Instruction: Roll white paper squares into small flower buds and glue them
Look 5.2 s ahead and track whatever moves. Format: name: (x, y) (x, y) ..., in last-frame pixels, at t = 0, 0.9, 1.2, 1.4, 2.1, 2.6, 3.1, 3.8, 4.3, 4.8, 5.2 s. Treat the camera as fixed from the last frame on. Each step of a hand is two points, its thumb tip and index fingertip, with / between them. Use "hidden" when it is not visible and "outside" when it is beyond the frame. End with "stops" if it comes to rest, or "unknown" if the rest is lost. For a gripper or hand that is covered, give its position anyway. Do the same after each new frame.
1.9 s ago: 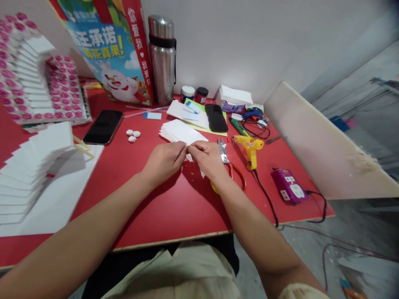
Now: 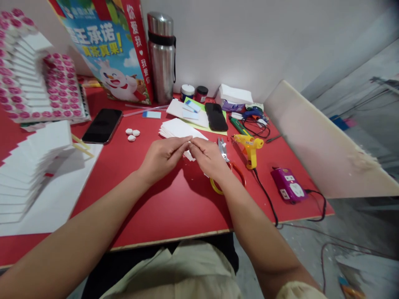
white tissue paper flower bud: (191, 148) (197, 161) (196, 160) (196, 159) (194, 160) (192, 151) (190, 147) (190, 145) (191, 153) (196, 159) (196, 158)
left hand: (186, 145)/(194, 140) (184, 140)/(190, 145) (183, 141)/(188, 145) (184, 141)/(189, 145) (185, 144)/(189, 138) (183, 146)/(194, 144) (185, 140)/(187, 143) (183, 140)/(184, 140) (186, 143)/(185, 143) (187, 143)/(187, 143) (187, 143)/(188, 144)
right hand: (190, 144)/(194, 155) (187, 140)/(186, 141) (186, 144)/(189, 143) (186, 143)/(189, 145) (186, 142)/(189, 147) (188, 145)/(189, 147) (186, 141)/(191, 144) (185, 145)/(186, 142) (188, 142)/(186, 150) (196, 129)/(189, 147) (186, 146)/(187, 148)

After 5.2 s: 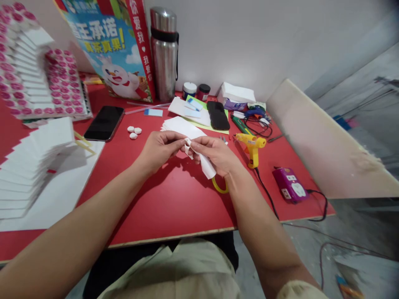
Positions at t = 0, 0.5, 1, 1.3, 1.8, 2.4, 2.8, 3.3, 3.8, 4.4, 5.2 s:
white tissue paper flower bud: (199, 156) (195, 157) (199, 152) (194, 146) (198, 152) (200, 153) (193, 144) (192, 148) (191, 142) stops
left hand: (190, 141)/(190, 142) (187, 139)/(190, 141) (190, 142)/(197, 137) (192, 141)/(194, 137) (186, 137)/(194, 139) (187, 139)/(192, 140) (188, 138)/(191, 139) (188, 140)/(196, 135) (192, 143)/(193, 140) (189, 139)/(195, 139) (189, 137)/(192, 137)
right hand: (189, 144)/(189, 146) (187, 140)/(190, 146) (192, 138)/(193, 143) (190, 141)/(190, 146) (197, 129)/(190, 141) (193, 137)/(189, 143) (189, 139)/(191, 144) (190, 139)/(190, 148) (190, 141)/(191, 148) (192, 136)/(192, 144) (189, 137)/(184, 139)

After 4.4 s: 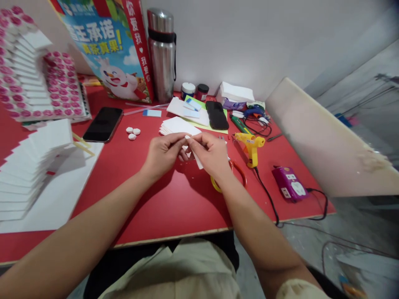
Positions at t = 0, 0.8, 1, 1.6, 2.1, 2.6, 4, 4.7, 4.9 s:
white tissue paper flower bud: (189, 140) (188, 141) (187, 139) (190, 142) (189, 140) (196, 144) (187, 137) stops
right hand: (190, 136)/(190, 144) (187, 138)/(182, 140) (188, 137)/(186, 142) (192, 137)/(189, 144) (190, 139)/(188, 147) (207, 120)/(189, 136) (188, 139)/(192, 154) stops

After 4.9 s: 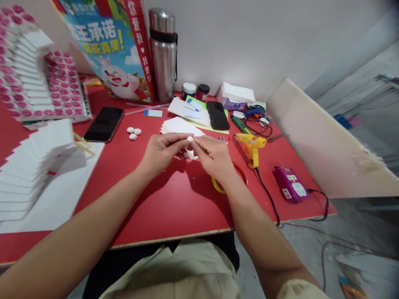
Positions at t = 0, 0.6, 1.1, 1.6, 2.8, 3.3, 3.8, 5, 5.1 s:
white tissue paper flower bud: (190, 140) (195, 149) (188, 139) (189, 136) (189, 139) (198, 148) (191, 142) stops
left hand: (192, 141)/(193, 137) (190, 138)/(190, 137) (190, 137)/(190, 136) (191, 138)/(191, 135) (189, 140)/(194, 140) (189, 140)/(192, 140) (190, 140)/(191, 139) (193, 148)/(188, 145) (193, 148)/(192, 142)
right hand: (191, 142)/(190, 154) (191, 139)/(186, 144) (187, 140)/(184, 151) (192, 139)/(191, 148) (190, 139)/(189, 150) (196, 132)/(189, 144) (189, 141)/(188, 138) (191, 144)/(190, 154) (191, 144)/(190, 153)

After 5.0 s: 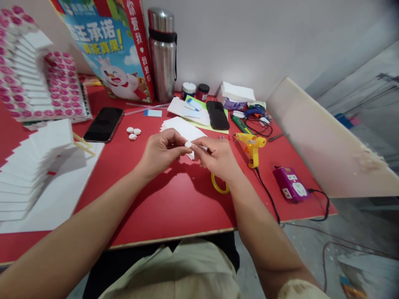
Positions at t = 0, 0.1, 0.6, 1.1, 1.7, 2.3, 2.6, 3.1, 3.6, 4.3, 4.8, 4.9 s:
left hand: (193, 148)/(188, 145) (193, 148)/(191, 142) (192, 144)/(194, 141) (192, 146)/(195, 142) (193, 143)/(192, 140) (192, 145)/(190, 143) (193, 149)/(196, 144) (191, 145)/(192, 142) stops
right hand: (190, 144)/(189, 154) (190, 144)/(190, 153) (189, 141)/(189, 148) (197, 133)/(191, 142) (190, 142)/(188, 146) (192, 143)/(191, 150) (192, 145)/(192, 154) (190, 144)/(189, 151) (198, 133)/(191, 141) (191, 142)/(187, 144) (189, 140)/(191, 148) (191, 142)/(191, 147)

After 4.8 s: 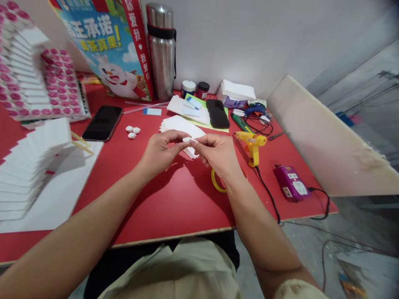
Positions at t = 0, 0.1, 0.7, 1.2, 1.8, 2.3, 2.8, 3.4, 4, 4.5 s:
left hand: (192, 141)/(192, 140) (192, 142)/(192, 140) (192, 144)/(190, 142) (188, 145)/(187, 144) (190, 145)/(190, 144) (193, 148)/(188, 146) (194, 147)/(193, 148) (194, 144)/(191, 145) (193, 142)/(189, 141) (187, 138)/(184, 144)
right hand: (189, 139)/(191, 146) (191, 140)/(191, 146) (191, 143)/(186, 146) (193, 148)/(184, 147) (192, 145)/(190, 147) (189, 147)/(188, 151) (187, 145)/(193, 151) (196, 132)/(198, 146) (193, 144)/(192, 147) (192, 141)/(187, 143)

